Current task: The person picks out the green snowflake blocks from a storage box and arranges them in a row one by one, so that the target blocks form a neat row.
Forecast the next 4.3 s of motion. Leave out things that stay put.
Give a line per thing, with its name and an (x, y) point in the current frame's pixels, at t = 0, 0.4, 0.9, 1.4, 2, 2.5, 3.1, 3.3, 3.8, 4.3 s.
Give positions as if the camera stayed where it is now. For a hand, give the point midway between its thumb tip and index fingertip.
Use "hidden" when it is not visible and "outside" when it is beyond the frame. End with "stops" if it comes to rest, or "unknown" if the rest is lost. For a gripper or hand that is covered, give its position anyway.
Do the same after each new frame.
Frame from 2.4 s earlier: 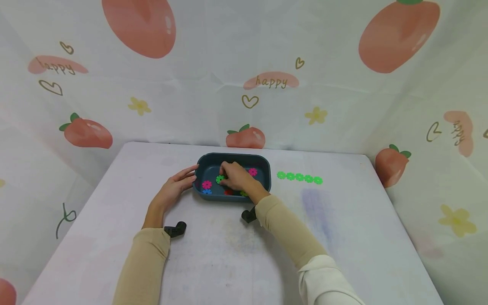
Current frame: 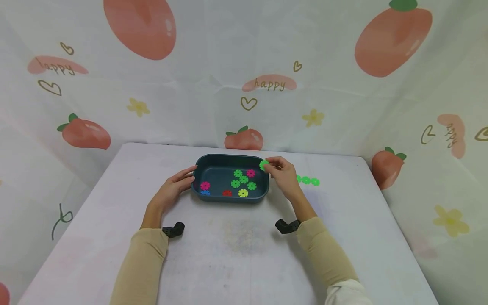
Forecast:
green snowflake block: (264, 165) (274, 167) (289, 171) (305, 174) (320, 178) (326, 182) stops
right hand: (263, 162) (273, 165) (289, 169) (306, 173) (322, 176) (329, 180) (326, 180) (326, 180) (326, 170) (313, 163)

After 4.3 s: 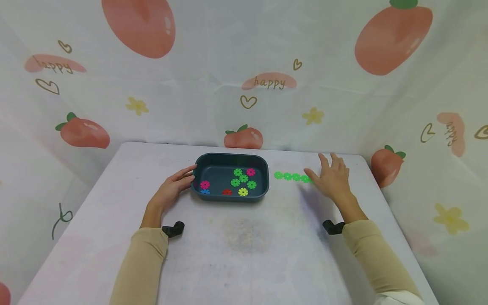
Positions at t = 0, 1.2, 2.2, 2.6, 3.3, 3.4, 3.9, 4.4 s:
right hand: (313, 161) (274, 166) (245, 166) (238, 168) (228, 174) (227, 176) (227, 178) (223, 183)

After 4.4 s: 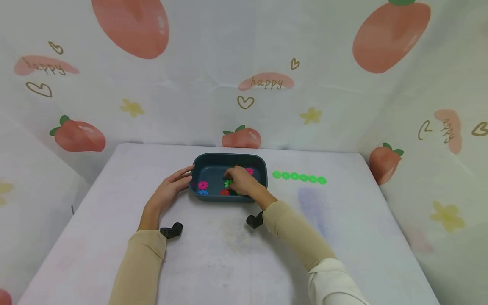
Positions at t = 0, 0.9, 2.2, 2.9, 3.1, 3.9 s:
green snowflake block: (228, 183) (220, 176) (248, 165) (266, 165) (271, 166) (293, 170)
right hand: (222, 184) (216, 175) (247, 163) (265, 163) (271, 163) (292, 169)

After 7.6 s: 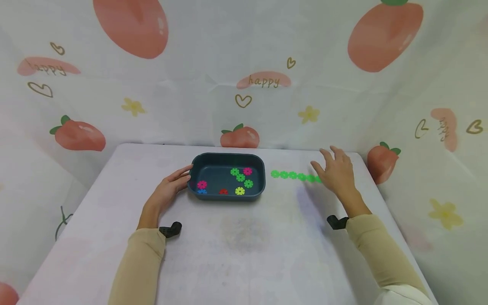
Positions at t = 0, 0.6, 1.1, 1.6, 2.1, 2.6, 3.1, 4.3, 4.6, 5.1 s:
green snowflake block: (235, 171) (235, 171) (235, 171) (235, 171) (235, 171) (235, 171) (235, 171) (231, 172) (228, 174) (221, 178)
right hand: (318, 157) (301, 154) unknown

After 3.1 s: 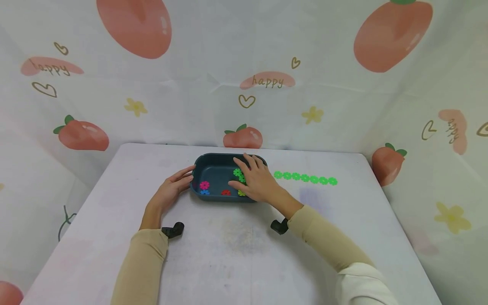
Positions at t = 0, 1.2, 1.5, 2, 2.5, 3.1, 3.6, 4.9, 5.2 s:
green snowflake block: (238, 172) (234, 173) (231, 175) (224, 179) (224, 180) (224, 181) (225, 181) (229, 166) (236, 164)
right hand: (230, 171) (220, 172) (217, 175) (215, 177) (217, 178) (220, 181) (221, 181) (226, 165) (234, 163)

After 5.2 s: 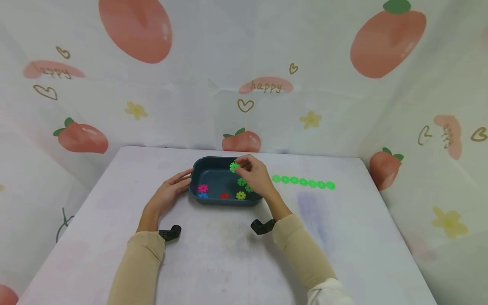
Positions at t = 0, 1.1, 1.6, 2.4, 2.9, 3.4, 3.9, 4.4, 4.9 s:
green snowflake block: (234, 168) (271, 169) (286, 172) (308, 174) (322, 177) (335, 179) (340, 184) stops
right hand: (233, 166) (270, 168) (286, 171) (309, 173) (325, 176) (338, 178) (343, 183) stops

